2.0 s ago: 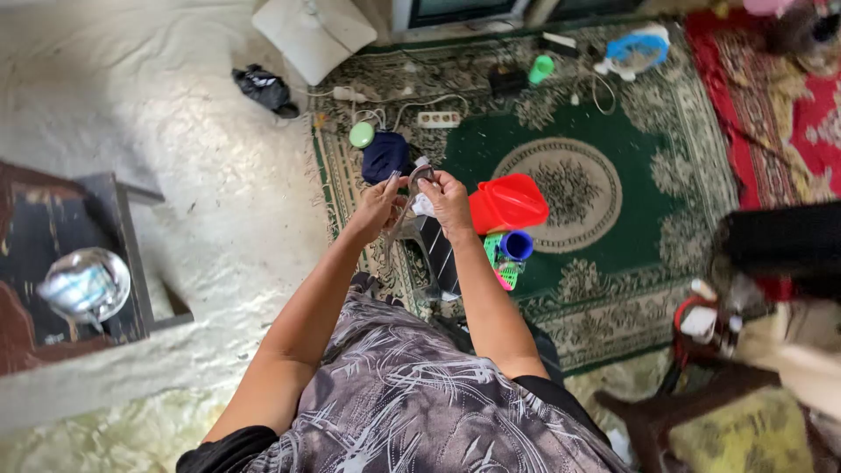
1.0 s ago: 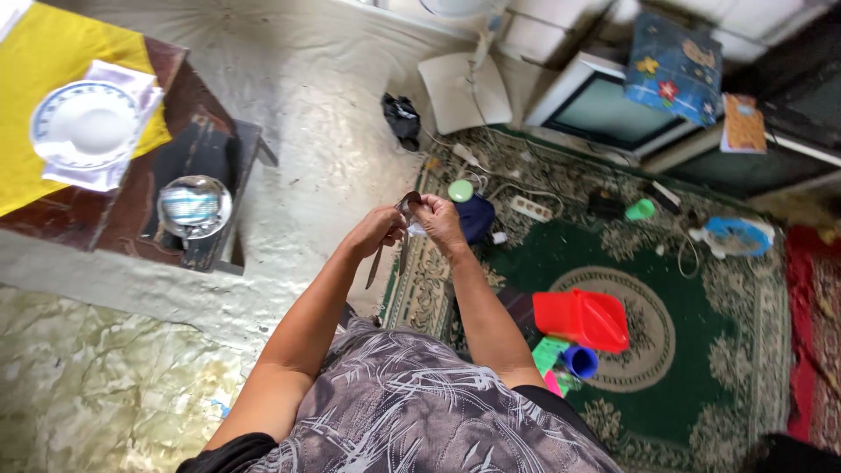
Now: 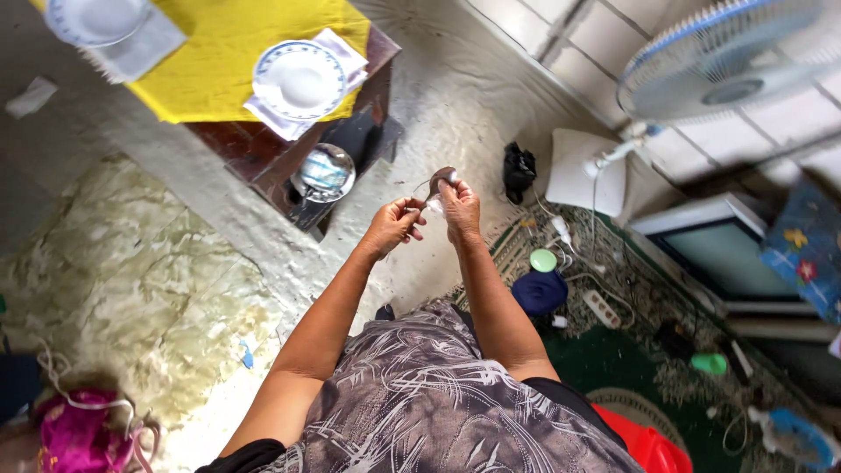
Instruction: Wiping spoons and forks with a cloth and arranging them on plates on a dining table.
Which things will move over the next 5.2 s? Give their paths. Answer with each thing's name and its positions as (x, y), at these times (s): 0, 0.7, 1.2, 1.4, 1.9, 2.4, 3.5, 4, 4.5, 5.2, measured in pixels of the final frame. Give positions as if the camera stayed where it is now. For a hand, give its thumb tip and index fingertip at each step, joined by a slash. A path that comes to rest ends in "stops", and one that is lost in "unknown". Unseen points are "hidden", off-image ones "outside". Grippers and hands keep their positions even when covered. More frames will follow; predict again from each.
metal spoon: (426, 200) (358, 139) (357, 95) (358, 86) (333, 81) (286, 63) (283, 46) (284, 25) (283, 36) (287, 34)
metal fork: (405, 206) (356, 172) (340, 115) (341, 102) (317, 99) (270, 85) (271, 72) (279, 59) (276, 64) (271, 57)
crumpled white wiping cloth: (440, 197) (391, 117) (363, 72) (363, 47) (328, 36) (280, 16) (282, 1) (279, 1) outside outside
left hand: (417, 212)/(424, 208) (366, 159)/(370, 155) (357, 110)/(360, 108) (357, 97)/(359, 95) (333, 90)/(335, 89) (286, 72)/(289, 73) (283, 61)/(286, 59) (295, 45)/(292, 43) stops
right hand: (442, 180)/(441, 178) (397, 118)/(405, 97) (367, 76)/(357, 67) (370, 46)/(358, 35) (335, 33)/(321, 23) (287, 17)/(275, 6) outside (281, 5)/outside outside outside

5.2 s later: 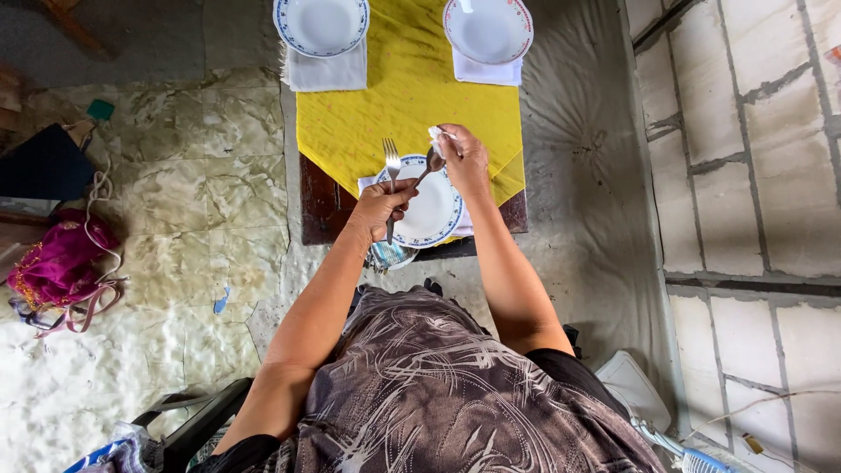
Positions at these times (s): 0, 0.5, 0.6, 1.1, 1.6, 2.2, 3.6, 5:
metal spoon: (422, 177) (423, 182) (423, 183) (413, 188) (407, 195) (408, 190) (404, 205) (435, 204)
metal fork: (392, 185) (390, 194) (390, 200) (373, 209) (370, 207) (374, 205) (366, 171) (377, 203)
crumpled white wiping cloth: (438, 138) (444, 144) (445, 145) (437, 152) (427, 169) (423, 172) (408, 197) (452, 232)
left hand: (414, 190)/(415, 186) (410, 197)/(415, 191) (407, 194)/(417, 196) (400, 202)/(406, 199) (399, 211)/(402, 203) (403, 206)/(405, 198) (394, 174)/(393, 173) (388, 201)/(387, 199)
right hand: (439, 138)/(437, 131) (447, 141)/(444, 134) (448, 143)/(445, 134) (438, 152)/(437, 141) (432, 171)/(423, 163) (428, 173)/(433, 169) (408, 197)/(400, 200) (442, 236)/(444, 238)

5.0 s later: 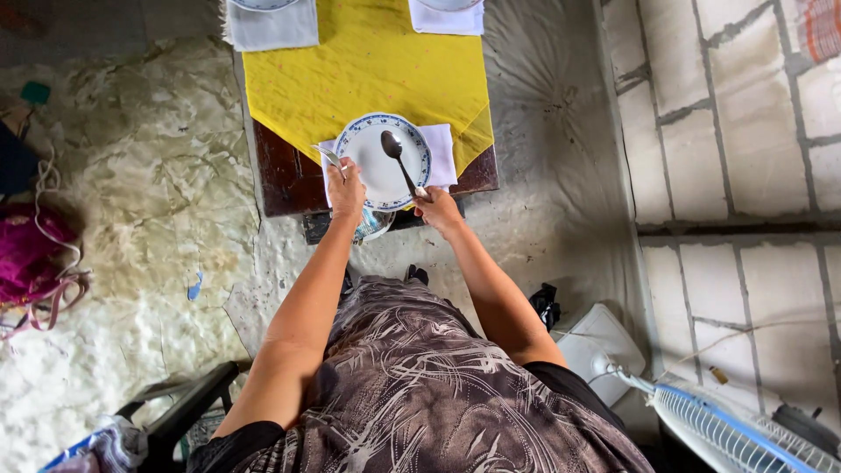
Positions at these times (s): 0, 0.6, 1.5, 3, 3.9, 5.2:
metal fork: (340, 167) (372, 175) (368, 187) (339, 187) (330, 189) (358, 185)
crumpled white wiping cloth: (422, 193) (431, 195) (390, 150) (328, 183) (346, 185) (350, 170)
left hand: (352, 164)/(351, 162) (382, 177)/(381, 174) (372, 197)/(377, 189) (331, 198)/(332, 197) (321, 200)/(323, 200) (326, 195)/(332, 196)
right hand: (412, 198)/(415, 200) (426, 196)/(433, 200) (395, 149)/(397, 141) (328, 184)/(326, 180) (351, 185)/(347, 179) (346, 175)/(345, 170)

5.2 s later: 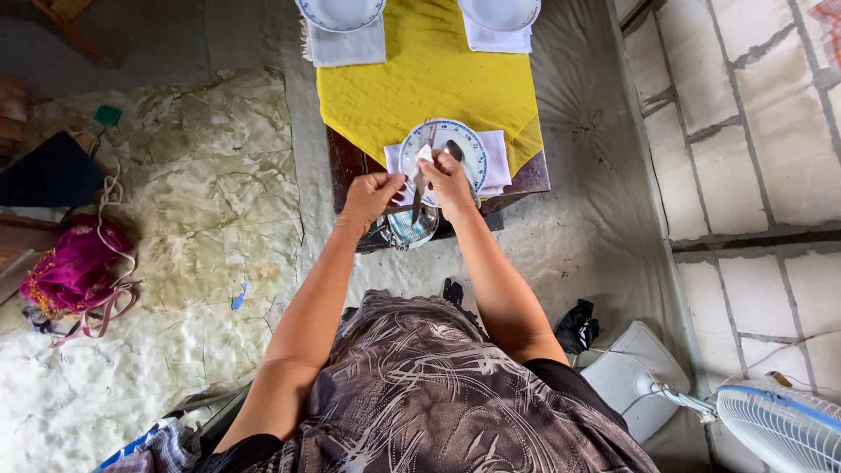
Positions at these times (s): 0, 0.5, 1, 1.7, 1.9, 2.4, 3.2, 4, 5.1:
crumpled white wiping cloth: (424, 156) (423, 186) (450, 208) (443, 212) (446, 214) (457, 202) (402, 258) (325, 420) outside
left hand: (402, 179)/(405, 182) (407, 158)/(406, 161) (406, 149)/(406, 155) (411, 185)/(409, 178) (412, 190)/(410, 184) (416, 201)/(414, 194) (369, 295)/(364, 286) outside/(301, 463) outside
right hand: (421, 161)/(419, 157) (421, 188)/(420, 190) (448, 208)/(449, 213) (443, 204)/(437, 208) (446, 202)/(441, 207) (458, 202)/(449, 191) (401, 253)/(393, 247) (318, 414)/(317, 412) outside

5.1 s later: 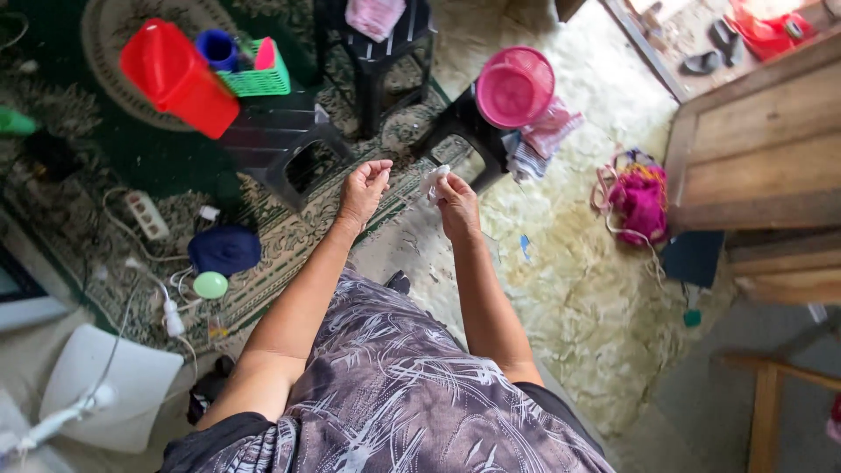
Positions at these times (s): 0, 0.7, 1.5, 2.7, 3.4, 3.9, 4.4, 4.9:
crumpled white wiping cloth: (436, 180) (353, 130) (306, 79) (261, 33) (258, 25) outside outside outside
metal fork: hidden hidden hidden hidden hidden hidden (244, 35) outside
left hand: (389, 172)/(391, 165) (292, 124)/(295, 118) (215, 63)/(217, 57) (239, 40)/(234, 36) (254, 49)/(242, 49) (246, 54)/(244, 55) (245, 43)/(236, 33) (237, 9)/outside
right hand: (441, 176)/(435, 171) (354, 120)/(353, 114) (311, 71)/(319, 65) (263, 47)/(258, 37) (261, 32)/(260, 25) (248, 4)/outside outside outside

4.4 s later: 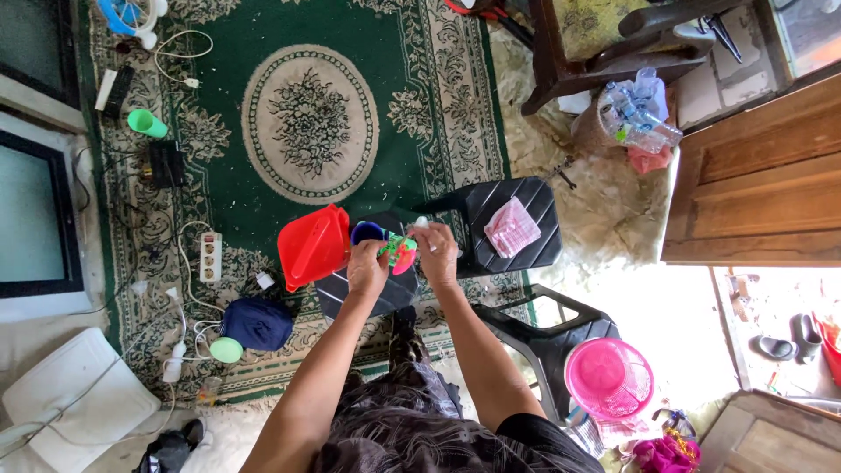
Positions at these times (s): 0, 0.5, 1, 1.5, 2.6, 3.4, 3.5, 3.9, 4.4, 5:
crumpled white wiping cloth: (420, 229) (461, 250) (436, 299) (423, 300) (397, 258) (437, 313) (439, 330) (451, 379) (545, 376) (647, 401)
metal fork: (390, 247) (413, 246) (381, 285) (343, 274) (371, 245) (372, 283) (368, 298) (396, 359) (481, 336) (590, 382)
metal spoon: hidden hidden hidden hidden hidden (403, 292) (405, 307) (424, 354) (502, 347) (602, 392)
left hand: (387, 252)/(385, 243) (401, 261)/(398, 248) (381, 297)/(386, 293) (343, 289)/(342, 286) (376, 261)/(371, 254) (385, 306)/(370, 293) (388, 316)/(371, 303) (411, 364)/(406, 350) (484, 353)/(488, 350) (594, 386)/(596, 394)
right hand: (418, 234)/(416, 229) (460, 245)/(463, 245) (444, 293)/(446, 289) (428, 289)/(426, 284) (393, 261)/(395, 259) (445, 294)/(442, 295) (449, 311)/(445, 312) (467, 357)/(468, 360) (563, 376)/(561, 363) (649, 401)/(659, 395)

